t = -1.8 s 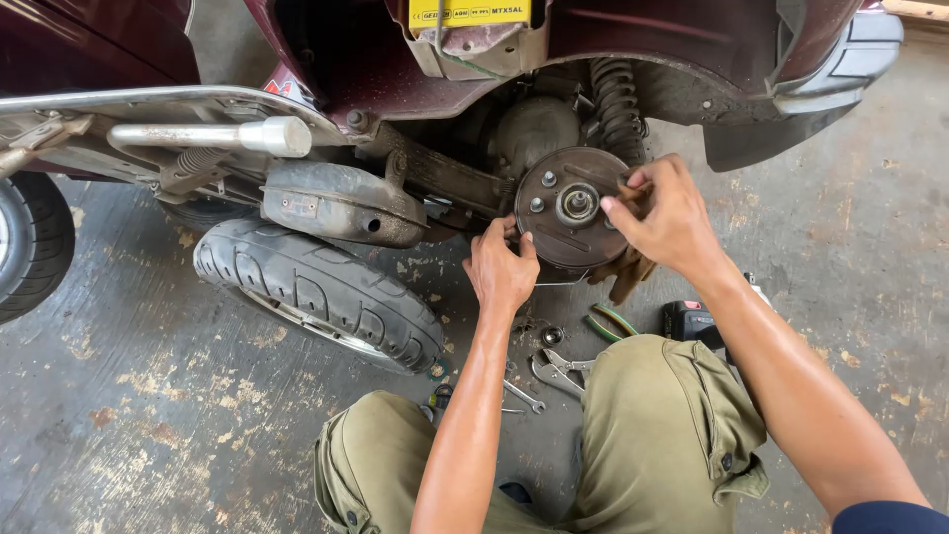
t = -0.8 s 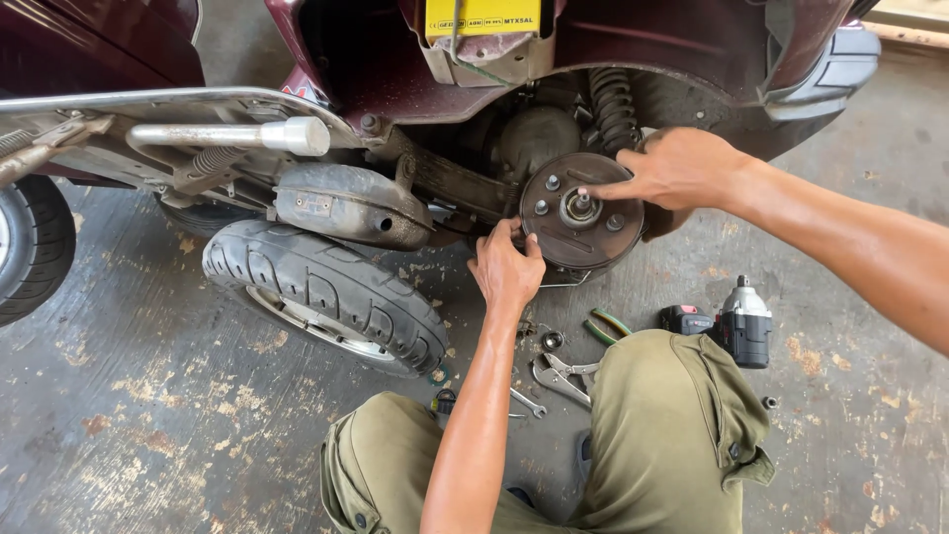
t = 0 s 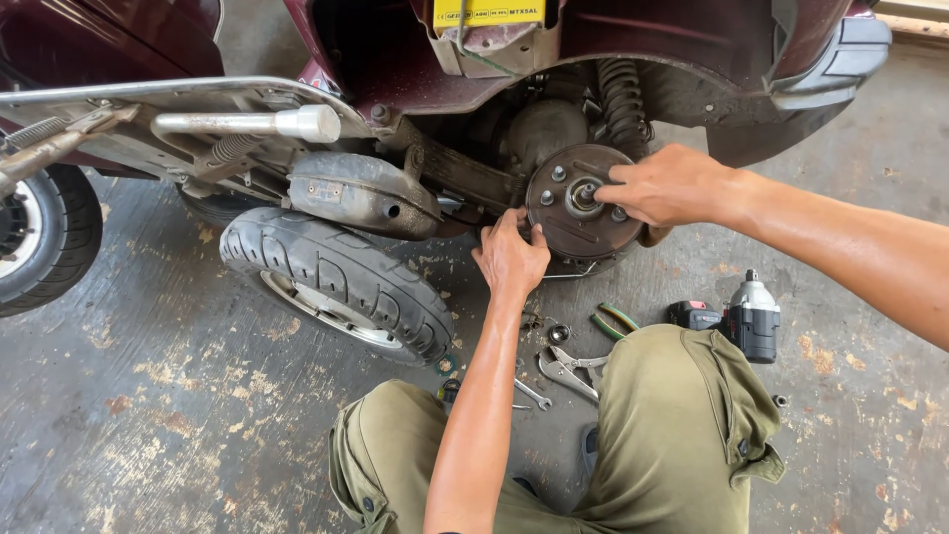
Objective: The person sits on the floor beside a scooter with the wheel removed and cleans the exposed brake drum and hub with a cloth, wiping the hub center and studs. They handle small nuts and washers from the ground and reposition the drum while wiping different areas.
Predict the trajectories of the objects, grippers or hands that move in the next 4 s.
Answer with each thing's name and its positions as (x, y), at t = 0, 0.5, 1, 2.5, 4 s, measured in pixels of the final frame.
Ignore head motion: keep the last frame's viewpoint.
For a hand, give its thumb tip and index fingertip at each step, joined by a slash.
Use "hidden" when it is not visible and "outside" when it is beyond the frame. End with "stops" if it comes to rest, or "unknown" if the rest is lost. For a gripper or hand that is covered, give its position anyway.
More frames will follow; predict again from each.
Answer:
right hand: (630, 202)/(612, 197) (625, 191)/(624, 195) (608, 203)/(605, 203) (628, 192)/(617, 190) (590, 200)/(613, 186)

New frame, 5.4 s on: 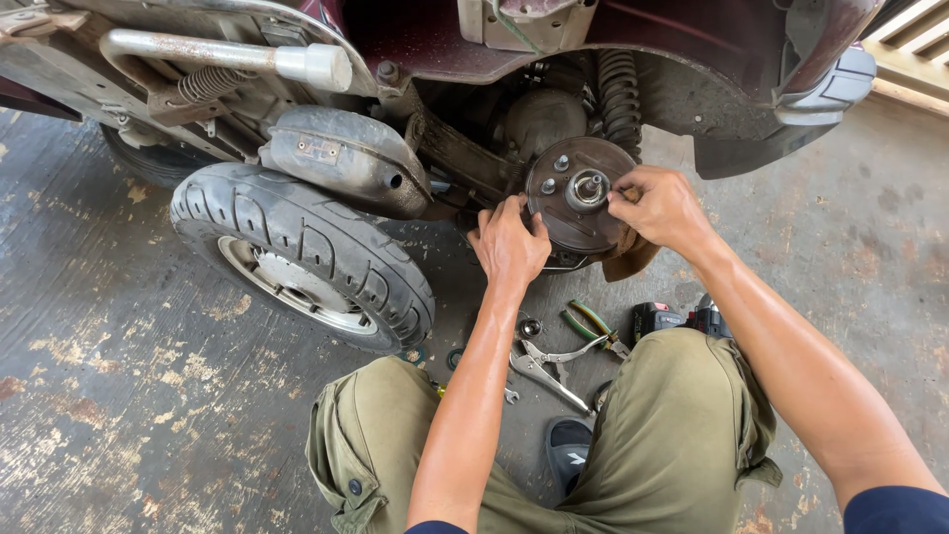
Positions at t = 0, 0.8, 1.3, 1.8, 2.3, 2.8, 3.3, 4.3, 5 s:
brown cleaning cloth: (629, 255) (630, 260) (638, 260) (651, 255) (662, 259) (651, 277) (646, 280) stops
left hand: (536, 222)/(524, 204) (603, 212)/(600, 199) (618, 201)/(617, 207) (597, 257)/(586, 267) (558, 247)/(544, 250) (569, 200)/(564, 201) (572, 198)/(568, 196) (577, 208)/(580, 207) (600, 195)/(588, 204)
right hand: (610, 195)/(615, 195) (607, 207)/(613, 197) (619, 201)/(613, 198) (653, 195)/(644, 191) (657, 210)/(654, 193) (622, 218)/(619, 188) (617, 220)/(614, 192) (620, 224)/(614, 196) (623, 223)/(619, 199)

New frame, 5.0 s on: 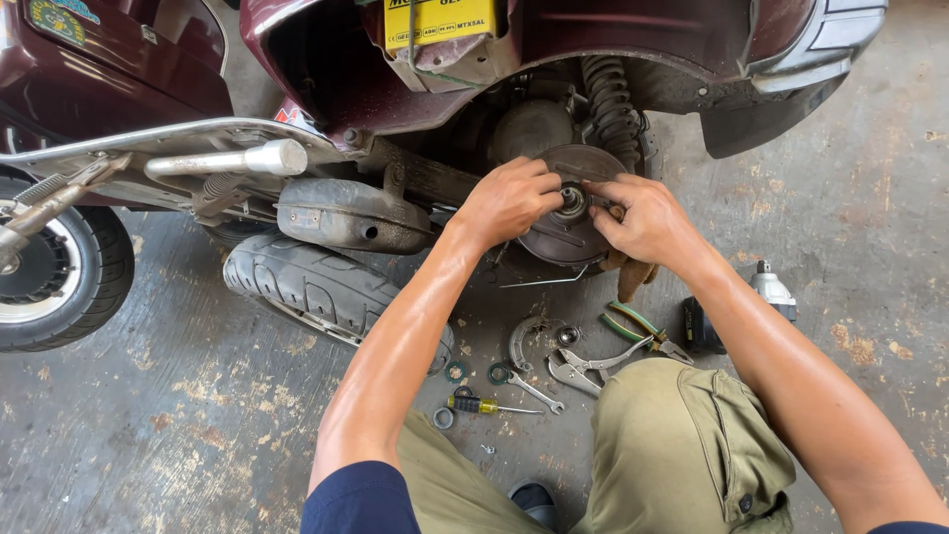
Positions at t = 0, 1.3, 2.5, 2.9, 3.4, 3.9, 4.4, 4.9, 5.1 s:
brown cleaning cloth: (633, 274) (629, 276) (623, 257) (620, 246) (634, 251) (633, 239) (639, 255) (599, 250) (610, 241)
left hand: (557, 194)/(550, 203) (551, 200)/(544, 198) (539, 190)/(539, 188) (589, 229)/(588, 200) (602, 220)/(594, 218) (603, 237)/(590, 223) (528, 218)/(524, 215) (526, 218)/(509, 187) (523, 216)/(517, 189)
right hand: (595, 214)/(588, 190) (582, 224)/(585, 185) (615, 238)/(593, 181) (636, 222)/(618, 180) (640, 247)/(639, 195) (677, 197)/(678, 221) (585, 185)/(574, 169) (579, 190)/(557, 173) (571, 182)/(552, 182)

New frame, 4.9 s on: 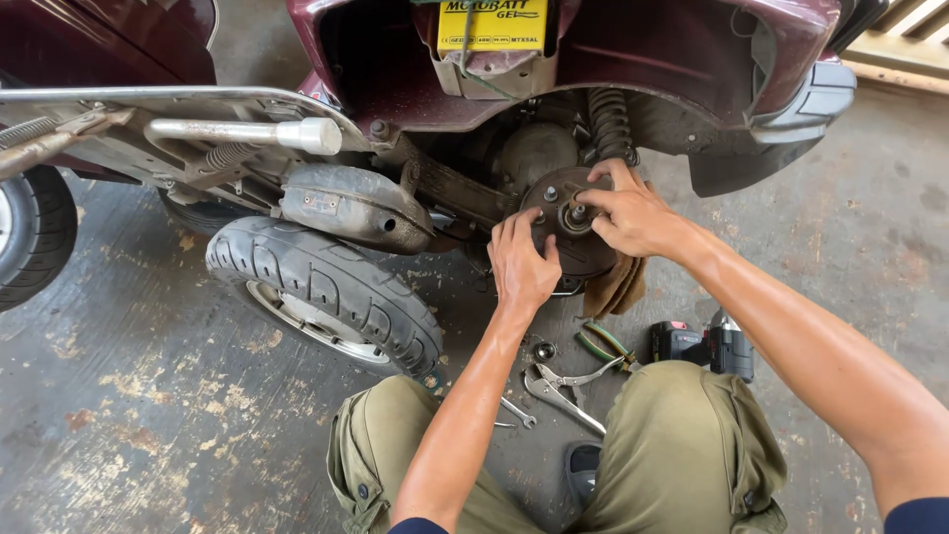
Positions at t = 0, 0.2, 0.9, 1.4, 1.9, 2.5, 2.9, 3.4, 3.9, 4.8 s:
brown cleaning cloth: (617, 279) (628, 271) (629, 261) (624, 261) (601, 287) (609, 280) (580, 282) (572, 274) (567, 269) (573, 259)
left hand: (552, 242)/(538, 211) (549, 240)/(547, 214) (544, 230)/(547, 216) (542, 229)/(549, 212) (587, 262)/(580, 252) (584, 256)/(583, 237) (570, 235)/(566, 216) (566, 218)/(575, 204) (560, 215)/(563, 206) (561, 230)/(565, 220)
right hand: (604, 221)/(581, 203) (597, 213)/(576, 211) (592, 214)/(576, 225) (641, 224)/(619, 214) (643, 246)/(622, 243) (603, 233)/(594, 230) (579, 247)/(593, 236) (578, 256)/(583, 229) (579, 236)/(581, 220) (585, 232)/(581, 222)

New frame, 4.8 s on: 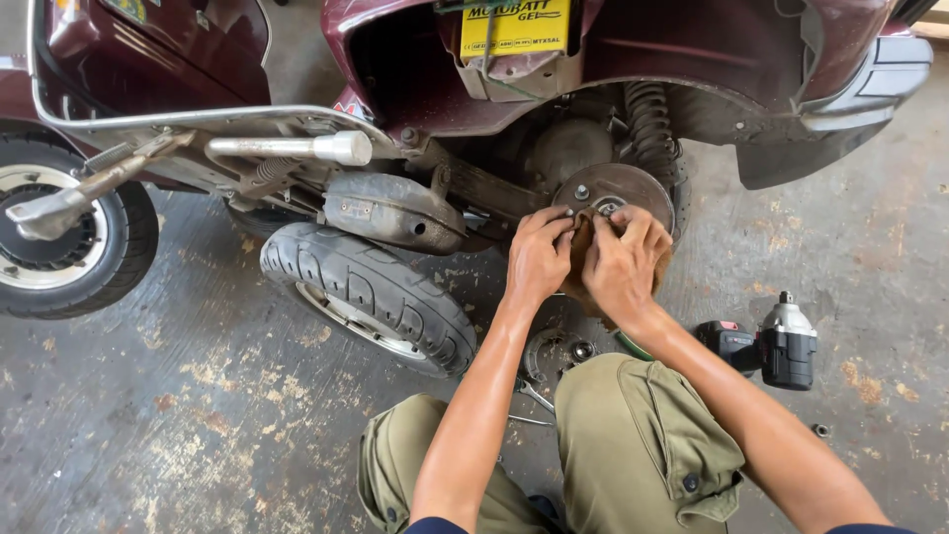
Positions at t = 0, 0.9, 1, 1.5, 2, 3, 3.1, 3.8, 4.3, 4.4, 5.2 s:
brown cleaning cloth: (584, 261) (609, 278) (616, 283) (655, 262) (660, 285) (663, 280) stops
left hand: (572, 232)/(576, 221) (582, 264)/(578, 254) (589, 270)/(585, 259) (650, 277)/(645, 264) (604, 223)/(599, 223) (597, 279)/(589, 288) (588, 291)/(574, 298) (597, 222)/(579, 222) (591, 208)/(584, 202) (590, 212)/(578, 207) (588, 232)/(573, 228)
right hand: (597, 234)/(593, 223) (595, 235)/(603, 231) (597, 233)/(603, 232) (681, 241)/(666, 234) (703, 251)/(684, 248) (701, 247)/(684, 242) stops

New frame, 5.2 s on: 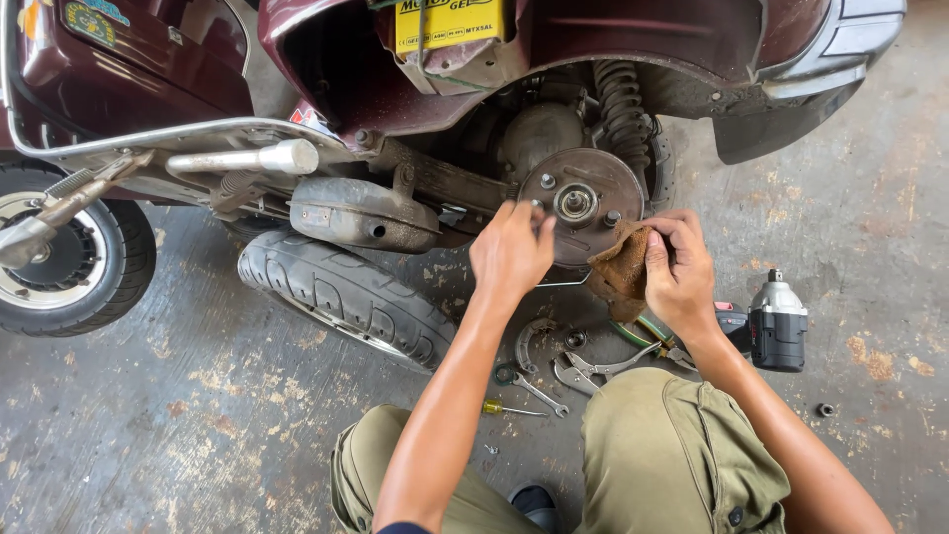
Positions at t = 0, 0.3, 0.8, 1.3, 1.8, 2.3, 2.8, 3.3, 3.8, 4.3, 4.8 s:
brown cleaning cloth: (620, 268) (623, 266) (624, 257) (618, 264) (615, 263) (612, 263) (611, 264) (613, 263) (611, 260) (612, 262) (594, 282)
left hand: (549, 226)/(536, 223) (556, 209)/(546, 207) (551, 217)/(543, 207) (515, 275)/(502, 289) (549, 207)/(558, 197) (549, 196)/(553, 204) (555, 196)/(559, 193) (559, 208)/(546, 210) (552, 199)/(545, 204) (555, 202)/(549, 205) (538, 201)/(542, 197)
right hand: (654, 232)/(638, 227) (657, 231)/(642, 225) (656, 220)/(639, 216) (653, 228)/(634, 223) (641, 230)/(627, 223) (639, 228)/(625, 224) (638, 226)/(624, 223) (639, 224)/(626, 221) (637, 223)/(625, 220) (641, 223)/(626, 222) (610, 261)/(603, 253)

